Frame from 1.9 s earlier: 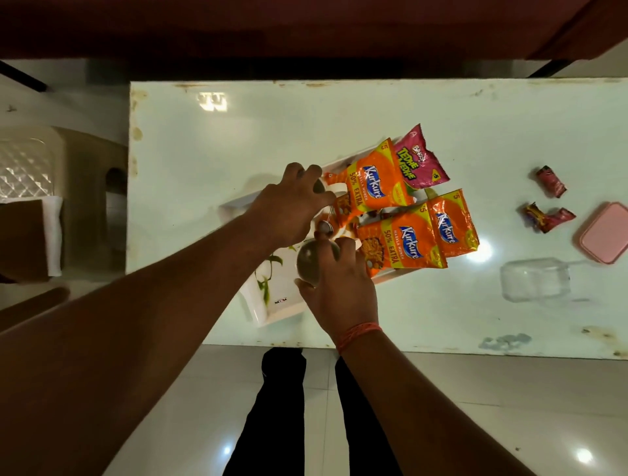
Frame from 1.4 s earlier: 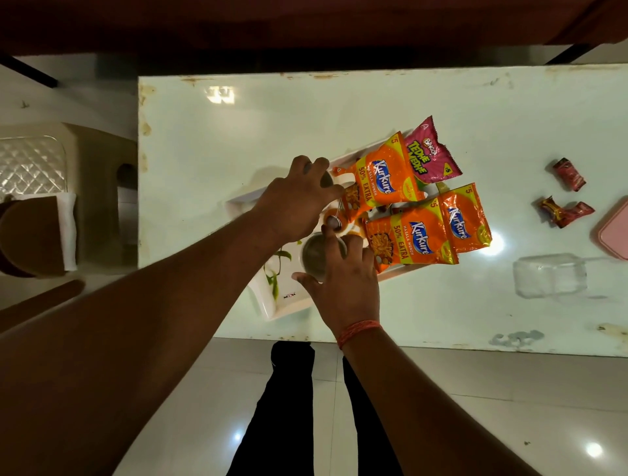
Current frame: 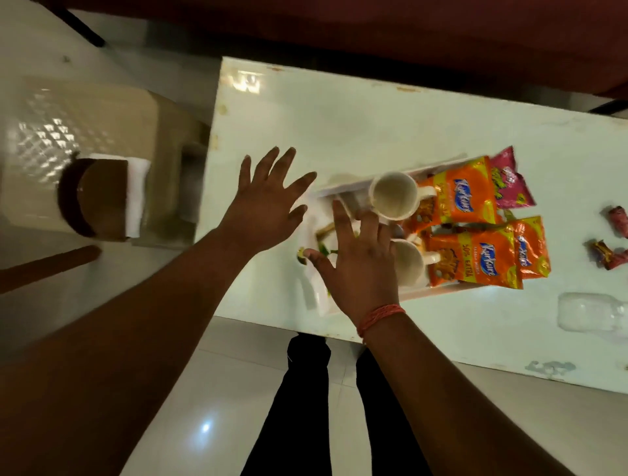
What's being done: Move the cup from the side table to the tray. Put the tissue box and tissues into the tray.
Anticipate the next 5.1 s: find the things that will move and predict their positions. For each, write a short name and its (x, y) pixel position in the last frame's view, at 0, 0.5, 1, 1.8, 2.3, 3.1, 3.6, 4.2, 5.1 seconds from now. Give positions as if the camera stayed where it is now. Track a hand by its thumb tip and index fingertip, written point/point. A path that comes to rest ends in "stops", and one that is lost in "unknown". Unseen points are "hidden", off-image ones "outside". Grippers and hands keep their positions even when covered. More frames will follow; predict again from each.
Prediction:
brown wooden tissue holder: (94, 197) (94, 197) (99, 192) (324, 231) (331, 235) (342, 247) stops
stack of white tissues: (136, 196) (136, 196) (136, 196) (136, 196) (136, 196) (136, 196) (123, 190) (175, 212) (351, 224)
left hand: (295, 203)/(300, 169) (59, 165)/(40, 143) (31, 170)/(75, 168) (302, 223)/(323, 216) (316, 230)/(339, 230) (175, 211)/(189, 213) (109, 206)/(84, 204) (171, 223)/(169, 216) (353, 249)/(362, 251)
right hand: (303, 245)/(334, 201) (119, 214)/(137, 181) (93, 211)/(100, 171) (318, 258)/(316, 222) (320, 259)/(329, 238) (231, 245)/(237, 203) (125, 207)/(140, 197) (205, 216)/(204, 212) (371, 259)/(363, 242)

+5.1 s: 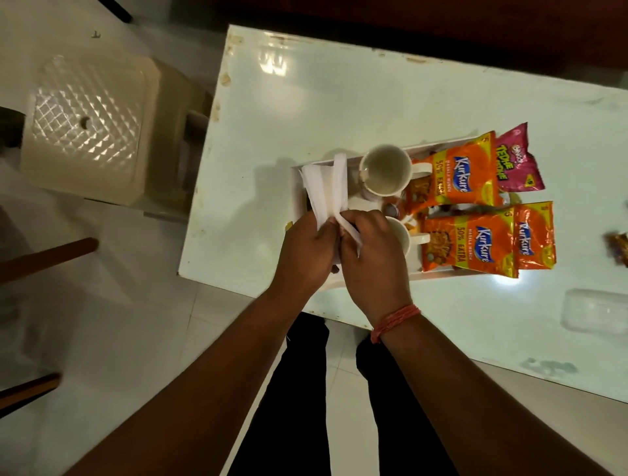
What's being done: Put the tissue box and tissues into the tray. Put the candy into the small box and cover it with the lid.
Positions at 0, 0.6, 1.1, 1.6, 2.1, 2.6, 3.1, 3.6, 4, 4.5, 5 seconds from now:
brown wooden tissue holder: (336, 245) (331, 242) (319, 228) (323, 226) (326, 227) (352, 165) stops
stack of white tissues: (328, 194) (318, 201) (308, 191) (314, 222) (321, 232) (346, 180) stops
white serving tray: (407, 209) (407, 209) (407, 209) (407, 209) (407, 209) (407, 209) (405, 213) (404, 208) (421, 190) (427, 193) (429, 193)
left hand: (327, 220)/(338, 224) (331, 206)/(333, 220) (319, 211)/(312, 212) (306, 192)/(318, 179) (319, 195)/(325, 186) (284, 190)/(285, 183) (278, 203)/(292, 211) (279, 190)/(299, 207) (305, 129)/(322, 155) (316, 123)/(329, 149) (317, 122)/(327, 147)
right hand: (345, 231)/(339, 214) (337, 252)/(325, 238) (297, 255)/(325, 231) (321, 259)/(326, 247) (323, 263)/(335, 261) (322, 273)/(337, 267) (574, 154)/(552, 192) (562, 145)/(504, 183) (608, 152)/(530, 186) (603, 160)/(530, 190) (605, 172)/(534, 200)

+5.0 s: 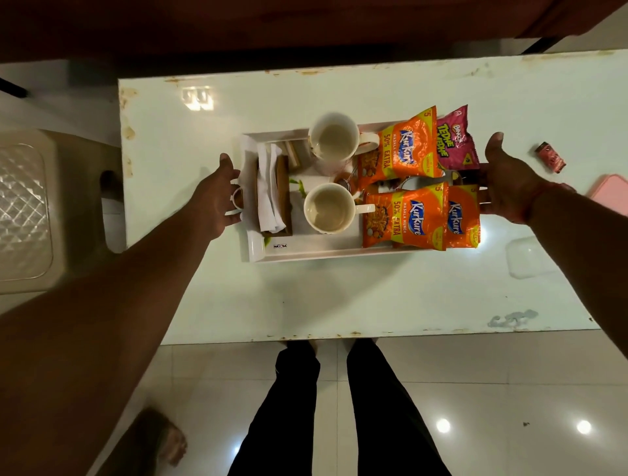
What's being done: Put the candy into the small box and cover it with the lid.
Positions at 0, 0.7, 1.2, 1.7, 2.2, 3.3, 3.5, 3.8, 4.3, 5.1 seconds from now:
gold wrapped candy: hidden hidden (549, 191) (541, 193) (569, 255) (562, 265) (562, 265) (562, 265) (562, 265) hidden
red wrapped candy: hidden (567, 193) (567, 193) (567, 194) (589, 251) (599, 251) (599, 251) (599, 251) (599, 251) hidden
red wrapped candy: (549, 157) (549, 157) (549, 157) (549, 157) (549, 157) (588, 224) (592, 250) (592, 250) (592, 250) hidden
pink plastic lid: (610, 193) (610, 193) (610, 193) (610, 193) (610, 193) (610, 193) (610, 193) (593, 209) outside (575, 260)
left hand: (227, 153)/(247, 173) (337, 162)/(330, 132) (517, 202)/(538, 177) (532, 195)/(525, 180) (570, 263)/(552, 249) (557, 229)/(550, 189) (554, 234)/(550, 196) (560, 216)/(548, 181) (591, 199)/(583, 170) (569, 249)/(556, 244)
right hand: (495, 132)/(450, 172) (513, 186)/(513, 189) (593, 211)/(581, 186) (578, 194)/(581, 186) (590, 254)/(599, 247) (602, 230)/(608, 226) (613, 227)/(627, 206) (581, 198)/(614, 174) outside outside/(626, 240)

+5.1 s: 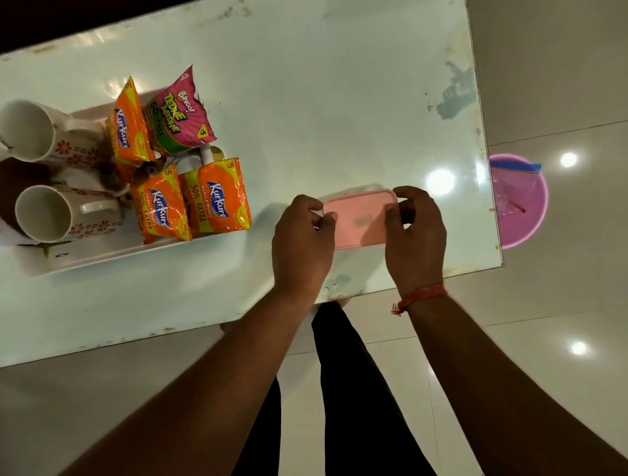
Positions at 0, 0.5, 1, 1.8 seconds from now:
pink plastic lid: (359, 219) (352, 214) (355, 215) (305, 162)
small clear plastic box: (359, 225) (351, 219) (352, 219) (313, 160)
left hand: (330, 210)/(321, 207) (324, 211)/(317, 190) (324, 216)/(321, 190) (288, 164)/(286, 148)
right hand: (398, 205)/(397, 189) (389, 206)/(384, 177) (383, 205)/(386, 172) (332, 177)/(334, 144)

